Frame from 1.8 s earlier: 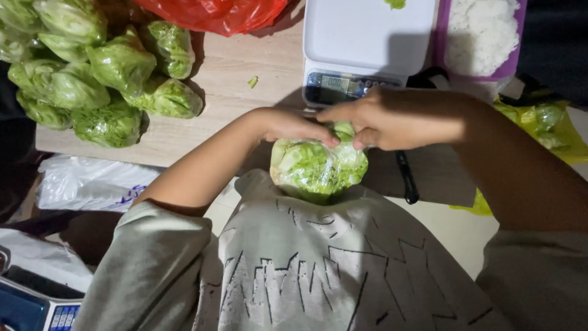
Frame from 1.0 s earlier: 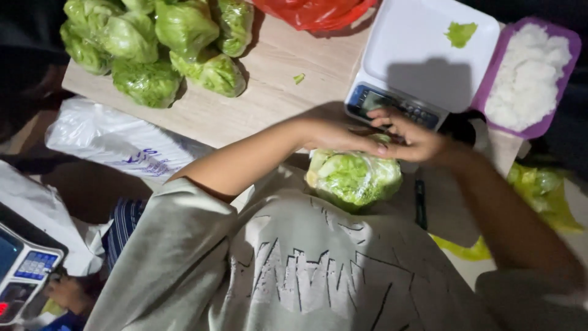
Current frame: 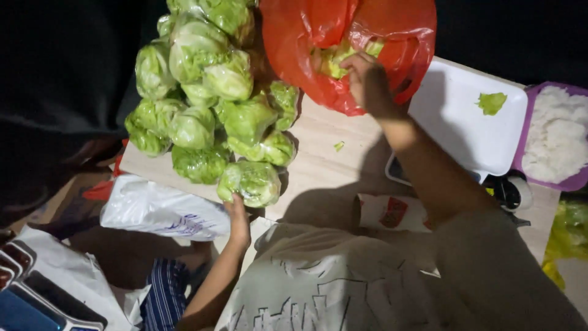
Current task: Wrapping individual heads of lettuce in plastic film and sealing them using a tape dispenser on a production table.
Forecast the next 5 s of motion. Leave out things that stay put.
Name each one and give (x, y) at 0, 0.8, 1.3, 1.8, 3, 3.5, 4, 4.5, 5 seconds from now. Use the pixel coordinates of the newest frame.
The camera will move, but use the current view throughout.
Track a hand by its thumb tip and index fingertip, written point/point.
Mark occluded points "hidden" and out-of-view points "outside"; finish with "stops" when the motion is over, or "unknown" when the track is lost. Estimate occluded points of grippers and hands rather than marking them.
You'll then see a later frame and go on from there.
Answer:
red plastic bag: (349, 51) outside outside outside outside outside outside (453, 168) (453, 168)
small lettuce head: hidden hidden hidden hidden (463, 122) (463, 122) (463, 122) (463, 122) (445, 125)
large lettuce head: hidden hidden hidden hidden hidden hidden (434, 127) (397, 161) (389, 154)
left hand: (233, 195)/(225, 195) outside outside outside (314, 38)/outside (281, 53)/outside (333, 31)/outside (385, 146)/(403, 156) (377, 144)/(387, 145)
right hand: (354, 70)/(342, 67) (381, 87)/(382, 92) outside (320, 19)/(319, 15) (327, 40)/(324, 36) (291, 48)/(305, 35) (454, 135)/(437, 124) (428, 180)/(426, 141) (448, 111)/(452, 113)

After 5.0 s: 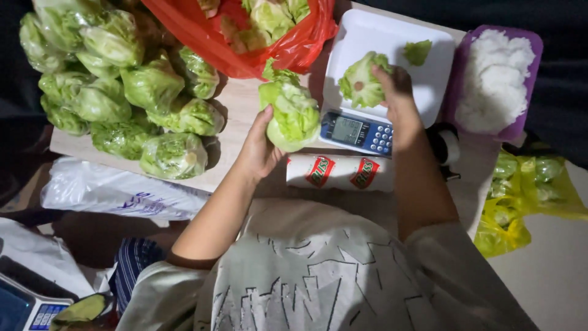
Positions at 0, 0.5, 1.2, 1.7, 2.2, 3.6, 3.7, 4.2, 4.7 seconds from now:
small lettuce head: (365, 80) (345, 82) (335, 139) (352, 184) (350, 190) (336, 204) (337, 197) (395, 186) (448, 217)
large lettuce head: (289, 112) (273, 116) (301, 135) (332, 167) (324, 169) (352, 177) (357, 173) (443, 185) (504, 233)
left hand: (269, 101)/(292, 103) (243, 107)/(298, 107) (292, 130)/(280, 123) (329, 180)/(320, 150) (305, 181)/(312, 159) (335, 161)/(329, 155) (317, 158)/(308, 142) (310, 172)/(313, 164) (359, 178)/(362, 159)
right hand: (368, 64)/(379, 68) (339, 92)/(348, 55) (313, 159)/(324, 105) (341, 181)/(351, 147) (368, 167)/(368, 160) (359, 169)/(350, 162) (370, 167)/(361, 160) (455, 188)/(434, 160) (521, 241)/(513, 205)

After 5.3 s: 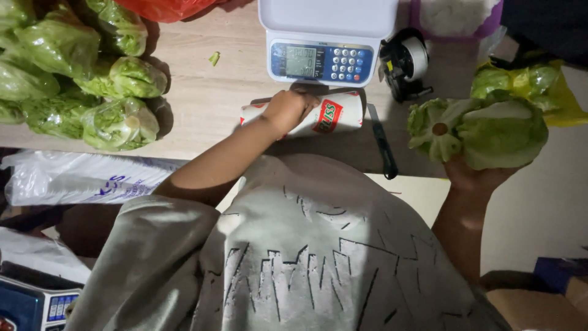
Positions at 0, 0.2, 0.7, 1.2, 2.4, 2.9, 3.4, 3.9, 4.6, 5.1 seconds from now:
small lettuce head: (437, 130) (434, 124) (429, 120) (425, 120) (425, 122) (415, 121) (417, 122) (419, 124) (402, 114) (389, 99)
large lettuce head: (503, 132) (500, 125) (494, 118) (487, 119) (487, 122) (476, 119) (477, 121) (480, 124) (460, 106) (455, 82)
plastic film roll with red labels: (303, 114) (303, 116) (305, 115) (305, 115) (302, 121) (300, 136) (299, 135) (293, 132) (295, 139) (302, 136)
left hand: (313, 106)/(316, 108) (314, 115)/(302, 115) (317, 113)/(308, 113) (309, 111)/(305, 115) (332, 114)/(331, 114) (330, 129)/(330, 127) (347, 127)/(334, 107) (337, 118)/(340, 104) (319, 146)/(311, 152) (318, 138)/(311, 146)
right hand: (496, 144)/(514, 106) (520, 135)/(508, 90) (534, 120)/(492, 80) (523, 131)/(483, 89) (485, 158)/(498, 99) (454, 157)/(492, 101) (438, 160)/(500, 111) (427, 155)/(512, 124) (407, 130)/(498, 118) (411, 104)/(495, 102)

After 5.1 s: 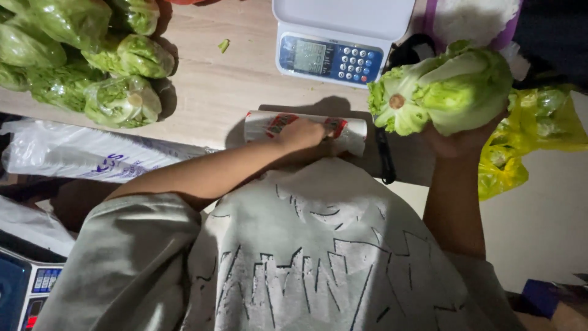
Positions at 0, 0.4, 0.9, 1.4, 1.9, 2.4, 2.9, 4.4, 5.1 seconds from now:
small lettuce head: (396, 102) (395, 104) (374, 90) hidden hidden hidden hidden hidden hidden
large lettuce head: (464, 90) (463, 90) (426, 65) (367, 63) (333, 82) (318, 102) (304, 143) (304, 127) (305, 122)
plastic film roll with red labels: (306, 132) (305, 132) (305, 123) (305, 123) (300, 124) (309, 121) (327, 118) stops
left hand: (321, 135)/(313, 142) (287, 133)/(297, 138) (312, 143)/(328, 138) (319, 149)/(341, 161) (338, 156)/(356, 166) (328, 194)/(351, 211) (328, 73)/(346, 87) (329, 86)/(331, 86) (314, 85)/(325, 89)
right hand: (418, 109)/(502, 114) (416, 131)/(483, 90) (412, 104)/(426, 44) (388, 60)/(365, 57) (344, 83)/(335, 80) (312, 123)/(311, 85) (326, 167)/(297, 110) (321, 93)/(335, 102) (370, 48)/(369, 63)

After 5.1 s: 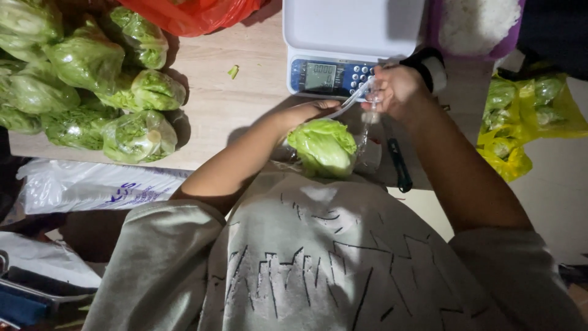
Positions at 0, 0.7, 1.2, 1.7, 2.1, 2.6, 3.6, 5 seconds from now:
large lettuce head: (322, 147) (319, 146) (318, 146) (319, 147) (319, 146) (322, 147) (323, 141) (330, 162)
left hand: (329, 112)/(339, 113) (345, 111)/(347, 110) (341, 113)/(343, 111) (339, 116)/(344, 115) (334, 113)/(341, 112) (336, 113)/(345, 116) (350, 103)/(346, 106) (327, 111)/(327, 119)
right hand: (376, 66)/(376, 80) (359, 118)/(355, 92) (357, 123)/(356, 110) (363, 112)/(358, 107) (354, 117)/(351, 112) (394, 74)/(399, 76) (332, 94)/(335, 107) (359, 116)/(356, 121)

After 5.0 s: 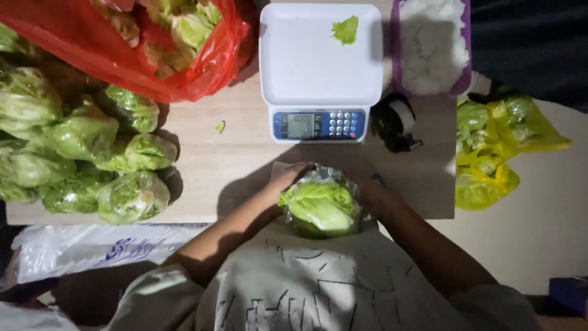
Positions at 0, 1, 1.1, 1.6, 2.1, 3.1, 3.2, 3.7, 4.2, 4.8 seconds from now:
small lettuce head: hidden hidden hidden (340, 147) (328, 164) hidden hidden hidden hidden hidden
large lettuce head: (320, 207) (329, 197) (328, 193) (326, 182) (328, 197) (312, 190) (298, 182) (262, 162) (264, 164) (260, 157)
dark-handled knife: (378, 180) (378, 180) (378, 180) (378, 180) hidden hidden hidden (383, 179) (360, 175) (326, 169)
left hand: (312, 160)/(313, 166) (285, 200)/(280, 202) (287, 202)/(282, 202) (311, 197)/(300, 196) (304, 198)/(305, 184) (299, 155)/(304, 163) (286, 155)/(293, 164) (270, 161)/(277, 166) (270, 158)/(277, 160) (258, 148)/(269, 145)
right hand: (341, 163)/(340, 166) (375, 238)/(325, 167) (373, 241)/(333, 166) (357, 170)/(338, 166) (354, 152)/(324, 157) (358, 189)/(370, 170) (363, 166)/(369, 160) (390, 189)/(389, 179) (340, 177)/(334, 169) (336, 173)/(330, 168)

